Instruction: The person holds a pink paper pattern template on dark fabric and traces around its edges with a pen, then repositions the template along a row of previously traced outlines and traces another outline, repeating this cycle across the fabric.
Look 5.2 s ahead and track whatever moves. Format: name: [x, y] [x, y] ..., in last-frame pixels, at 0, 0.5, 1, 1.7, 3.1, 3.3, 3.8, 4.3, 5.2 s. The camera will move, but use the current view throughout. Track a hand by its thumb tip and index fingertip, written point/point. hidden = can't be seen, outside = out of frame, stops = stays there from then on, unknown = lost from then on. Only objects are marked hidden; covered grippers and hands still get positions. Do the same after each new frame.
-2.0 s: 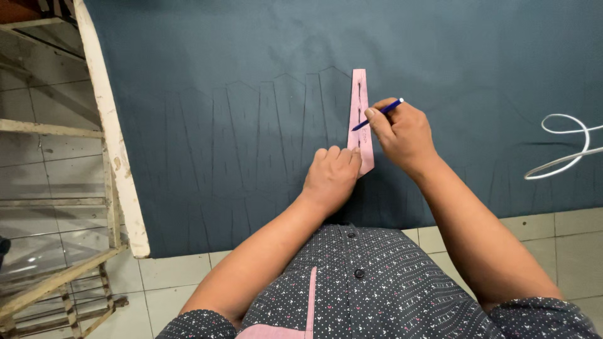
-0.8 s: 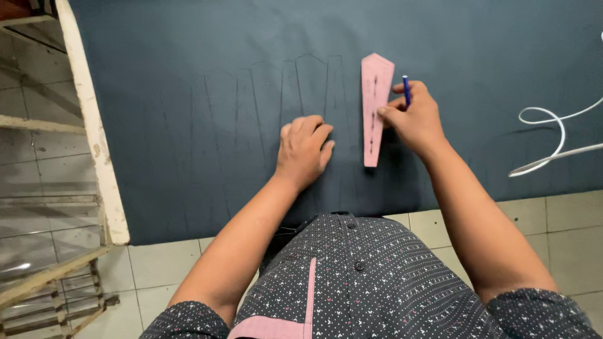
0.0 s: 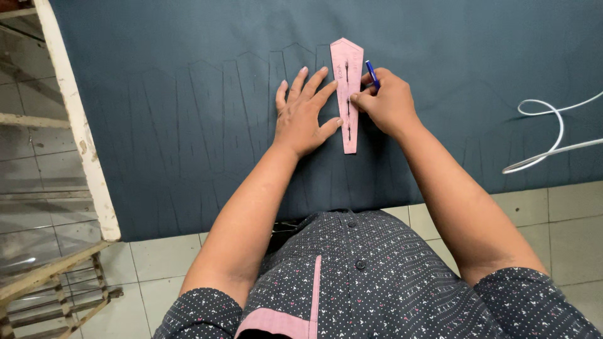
blue pen: [373, 75] [376, 74] [377, 77] [375, 76] [351, 31] [364, 25] [384, 44] [378, 159] [370, 130]
left hand: [339, 122]/[335, 83] [340, 123]/[335, 83] [340, 125]/[339, 89] [344, 133]/[341, 95] [354, 134]/[354, 123] [351, 134]/[353, 119] [346, 131]/[351, 115] [342, 135]/[347, 117] [340, 129]/[343, 105]
right hand: [355, 96]/[364, 85] [356, 95]/[365, 85] [356, 96]/[365, 84] [360, 85]/[366, 79] [342, 29]/[347, 29] [355, 22]/[361, 23] [375, 39]/[380, 40] [372, 161]/[376, 155] [364, 131]/[368, 126]

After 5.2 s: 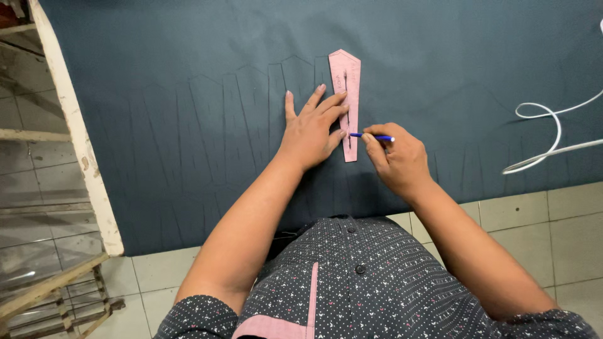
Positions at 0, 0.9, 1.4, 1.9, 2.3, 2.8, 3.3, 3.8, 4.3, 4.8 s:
pink paper pattern template: [348, 103] [348, 105] [347, 107] [350, 110] [353, 111] [407, 66] [373, 119] [372, 113] [375, 115] [378, 113]
blue pen: [372, 137] [372, 124] [372, 104] [370, 98] [370, 79] [476, 87] [408, 132] stops
left hand: [342, 135]/[345, 111] [344, 138]/[341, 114] [343, 139]/[342, 113] [347, 140]/[345, 114] [351, 142]/[344, 101] [333, 129]/[319, 90] [347, 139]/[342, 106] [360, 144]/[363, 114] [360, 144]/[364, 116] [365, 146]/[370, 114]
right hand: [366, 137]/[370, 132] [365, 124]/[369, 118] [365, 108]/[368, 98] [362, 97]/[367, 94] [363, 90]/[370, 63] [451, 80]/[452, 76] [391, 145]/[396, 139] [381, 142]/[390, 135] [382, 144]/[393, 137] [385, 144]/[395, 121]

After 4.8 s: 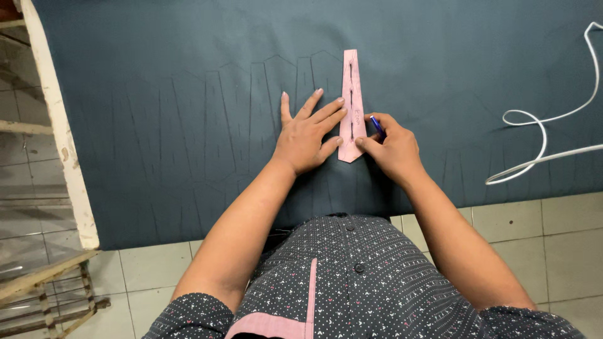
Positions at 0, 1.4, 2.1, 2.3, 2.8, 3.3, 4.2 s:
blue pen: [378, 127] [375, 129] [370, 132] [372, 131] [383, 98] [352, 93] [367, 29]
left hand: [339, 142]/[344, 110] [343, 148]/[350, 121] [341, 150]/[347, 123] [341, 150]/[347, 122] [346, 142]/[355, 126] [343, 148]/[354, 118] [343, 145]/[348, 132]
right hand: [359, 140]/[370, 118] [362, 141]/[369, 121] [358, 143]/[366, 124] [359, 143]/[366, 123] [372, 104]/[375, 99] [341, 91]/[353, 93] [357, 28]/[364, 29]

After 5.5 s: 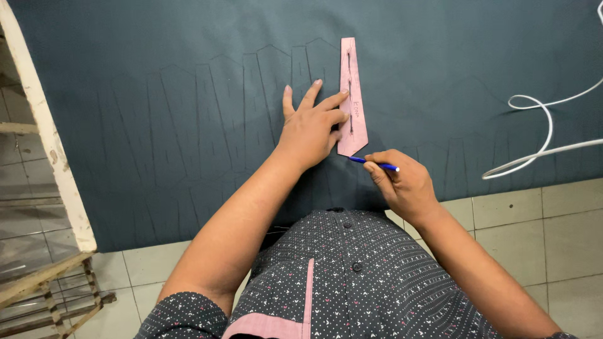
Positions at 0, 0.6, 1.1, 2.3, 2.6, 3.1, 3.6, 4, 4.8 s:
pink paper pattern template: [351, 100] [352, 98] [351, 98] [350, 92] [351, 96] [364, 106] [384, 84] [379, 80] [378, 79]
blue pen: [374, 163] [378, 136] [375, 89] [362, 94] [421, 59] [385, 134] [416, 104] [409, 96] [405, 98]
left hand: [337, 134]/[343, 123] [340, 137]/[341, 122] [338, 137]/[341, 121] [363, 149]/[347, 112] [348, 150]/[353, 124] [350, 143]/[352, 123] [360, 115]/[361, 76] [372, 113]/[365, 74] [370, 116]/[368, 79]
right hand: [367, 165]/[370, 160] [370, 137]/[374, 131] [367, 88]/[374, 85] [353, 92]/[358, 93] [399, 65]/[393, 71] [379, 141]/[371, 143] [396, 119]/[395, 119] [384, 110]/[392, 108] [381, 110]/[391, 94]

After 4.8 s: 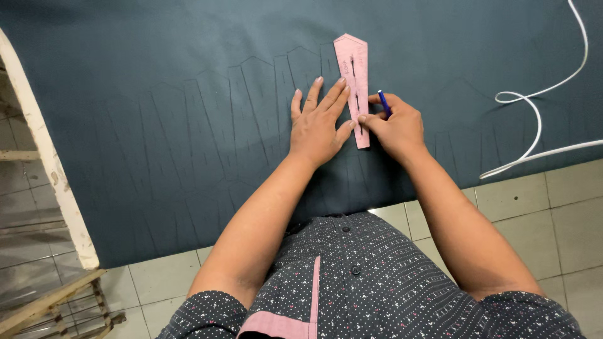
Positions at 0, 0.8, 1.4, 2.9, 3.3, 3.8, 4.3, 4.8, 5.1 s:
blue pen: [384, 105] [405, 83] [384, 96] [355, 22] [359, 14] [381, 12] [400, 95] [398, 154] [384, 158]
left hand: [352, 125]/[346, 89] [355, 125]/[352, 91] [356, 125]/[349, 87] [364, 137]/[366, 111] [366, 137]/[364, 114] [361, 125]/[364, 110] [360, 134]/[362, 116] [357, 136]/[358, 104] [348, 114]/[356, 105]
right hand: [363, 118]/[371, 101] [385, 95]/[387, 81] [371, 122]/[371, 82] [342, 25]/[349, 24] [347, 15]/[352, 16] [370, 13]/[374, 15] [386, 93]/[391, 91] [388, 153]/[391, 149] [373, 159]/[377, 153]

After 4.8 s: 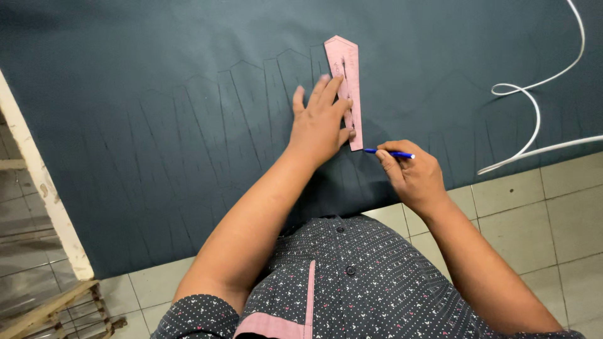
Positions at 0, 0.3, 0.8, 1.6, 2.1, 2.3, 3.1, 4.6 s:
pink paper pattern template: [349, 90] [349, 90] [348, 89] [348, 88] [347, 87] [341, 83] [295, 57] [316, 59]
blue pen: [389, 153] [376, 158] [381, 116] [374, 109] [371, 63] [359, 67] [316, 14] [345, 69]
left hand: [350, 136]/[349, 105] [339, 115]/[347, 106] [345, 122]/[341, 104] [345, 122]/[339, 107] [345, 120]/[338, 105] [338, 119]/[331, 103] [292, 91]/[278, 43] [303, 93]/[301, 51]
right hand: [379, 153]/[382, 149] [365, 159]/[369, 153] [369, 114]/[372, 112] [363, 110]/[366, 102] [360, 65]/[362, 56] [347, 66]/[350, 57] [308, 36]/outside [328, 92]/[342, 88]

